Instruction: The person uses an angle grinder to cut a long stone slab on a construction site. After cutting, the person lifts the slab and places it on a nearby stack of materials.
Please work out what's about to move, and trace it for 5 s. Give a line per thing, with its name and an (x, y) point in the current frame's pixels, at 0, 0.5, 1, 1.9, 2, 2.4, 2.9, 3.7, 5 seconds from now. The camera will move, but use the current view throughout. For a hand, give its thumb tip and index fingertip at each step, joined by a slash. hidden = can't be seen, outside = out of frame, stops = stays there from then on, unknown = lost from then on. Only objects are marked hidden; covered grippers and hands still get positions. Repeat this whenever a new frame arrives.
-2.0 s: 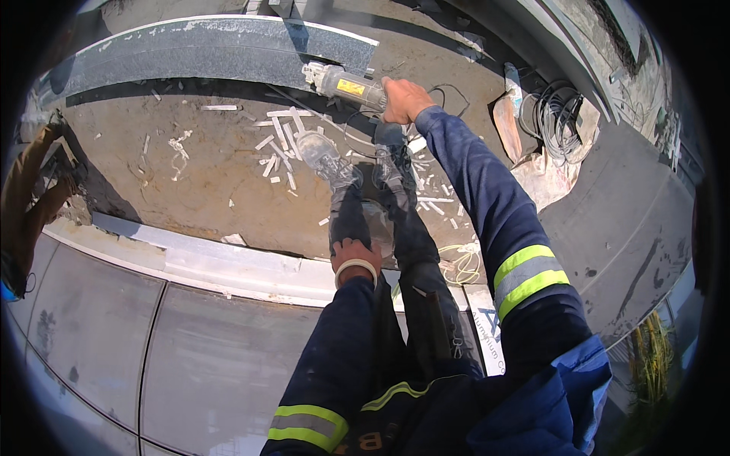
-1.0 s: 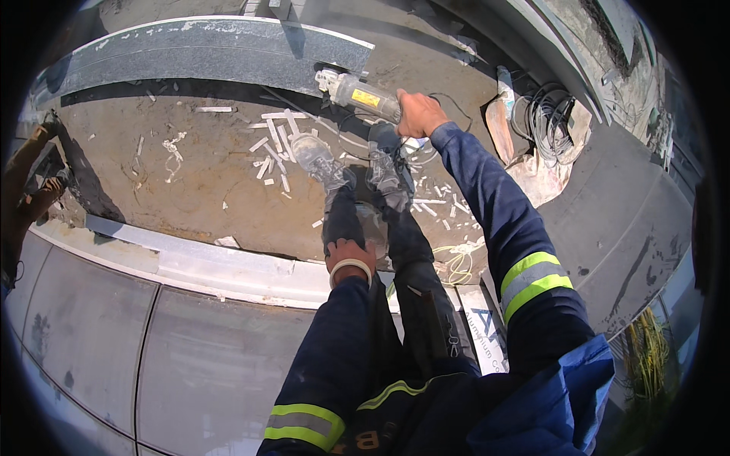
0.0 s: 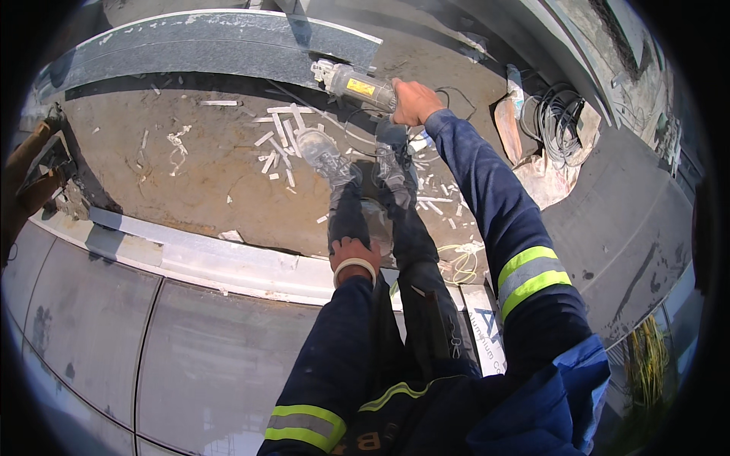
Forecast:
angle grinder: (357, 85) (365, 90) (374, 94) (365, 89) (361, 87) (376, 94) stops
right hand: (399, 114)/(401, 93) (407, 120)/(409, 98) (415, 124)/(418, 102) (408, 119)/(409, 97) (403, 118)/(405, 95) (417, 125)/(419, 103) stops

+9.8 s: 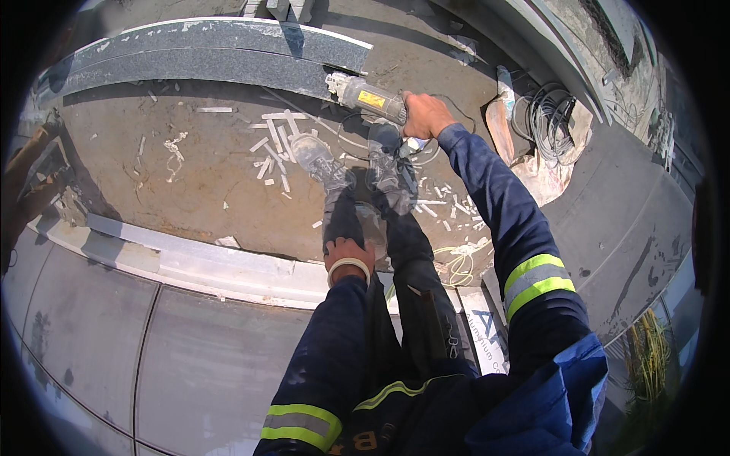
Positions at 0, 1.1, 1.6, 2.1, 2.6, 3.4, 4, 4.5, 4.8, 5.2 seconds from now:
angle grinder: (368, 98) (421, 127) (407, 152) (320, 253) (478, 368) (522, 434) (576, 416) (610, 388) (614, 382) (620, 363)
left hand: (368, 245)/(351, 248) (356, 243)/(341, 240) (405, 199)/(399, 190) (367, 256)/(352, 207) (492, 338)/(470, 311) (512, 433)/(512, 405) (565, 413)/(567, 385) (603, 361)/(585, 351) (563, 302)/(564, 289) (540, 224)/(531, 212)
right hand: (409, 129)/(412, 108) (446, 189)/(457, 165) (431, 276)/(434, 252) (333, 362)/(376, 306) (403, 420)/(437, 382) (439, 455)/(445, 433) outside/(526, 439) (589, 405)/(595, 393) (607, 382)/(606, 377) (618, 359)/(616, 357)

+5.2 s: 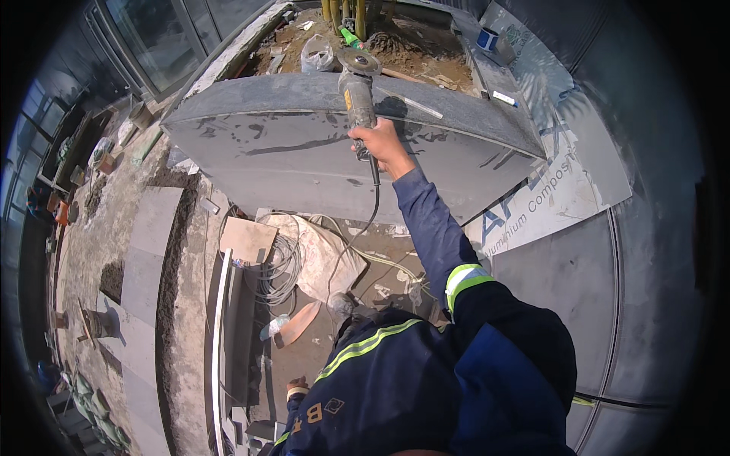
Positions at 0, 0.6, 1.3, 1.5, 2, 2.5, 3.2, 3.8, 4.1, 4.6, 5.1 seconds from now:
angle grinder: (358, 100) (340, 63) (355, 59) (346, 64) hidden hidden hidden hidden hidden hidden hidden
left hand: (301, 371)/(301, 375) (293, 348)/(293, 351) (322, 317)/(320, 323) (334, 338)/(332, 345) (370, 349)/(368, 356) (415, 429)/(419, 429) (416, 431)/(417, 426) outside outside outside outside
right hand: (349, 131)/(357, 127) (343, 94)/(351, 97) (346, 108)/(368, 95) (353, 104)/(371, 89) (308, 106)/(317, 83) (272, 402)/(243, 398) outside outside outside outside outside

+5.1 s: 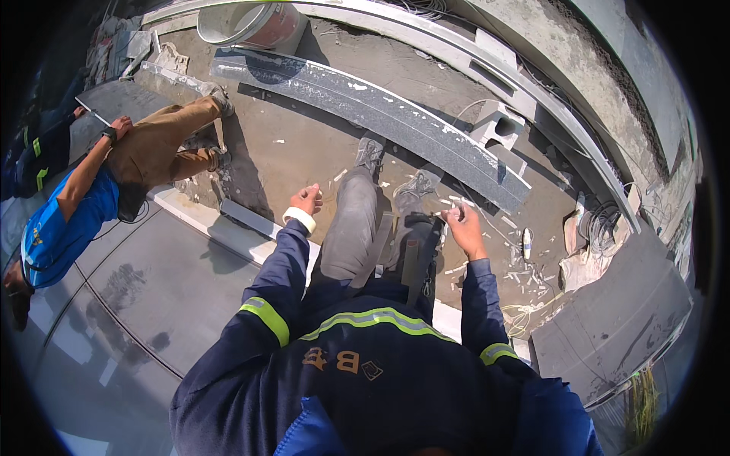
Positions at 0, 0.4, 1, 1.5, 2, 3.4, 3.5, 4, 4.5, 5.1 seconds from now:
long gray stone slab strip: (371, 120) (371, 120) (361, 131) (367, 174) (366, 177) (602, 315) (598, 327) (568, 368) (552, 378) (559, 386)
left hand: (316, 185)/(316, 190) (324, 124)/(320, 134) (316, 99)/(325, 99) (304, 128)/(316, 127) (227, 99)/(259, 93) (613, 376)/(607, 371) (605, 382)/(599, 374) (567, 411)/(563, 402) (556, 415)/(552, 405) (564, 412)/(561, 410)
right hand: (442, 212)/(453, 201) (425, 164)/(428, 173) (465, 174)/(458, 174) (470, 224)/(464, 217) (463, 251)/(452, 234) (482, 345)/(475, 349) (481, 350)/(472, 356) (491, 355)/(485, 356) (479, 369)/(481, 358) (515, 416)/(510, 404)

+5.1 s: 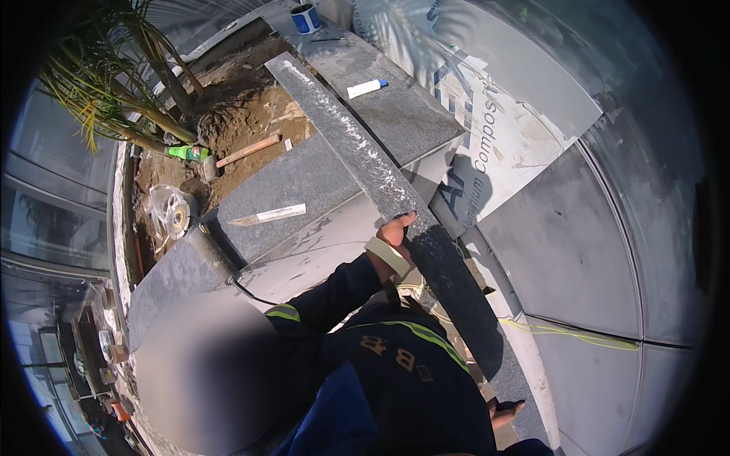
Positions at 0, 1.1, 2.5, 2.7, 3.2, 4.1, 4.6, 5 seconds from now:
long gray stone slab strip: (408, 214) (417, 226) (392, 195) (378, 179) (347, 142) (331, 137) (334, 156) (348, 166)
left hand: (416, 213)/(423, 212) (452, 286)/(462, 290) (381, 206)/(404, 204) (397, 212)/(416, 215) (359, 195)/(350, 204) (340, 166)/(330, 164) (349, 316)/(337, 311) (360, 408)/(352, 407)
right hand: (528, 403)/(522, 392) (519, 378)/(510, 359) (517, 361)/(527, 355) (489, 316)/(495, 311) (471, 283)/(477, 286) (445, 251)/(451, 248) (432, 234)/(440, 212) (424, 222)/(429, 202)

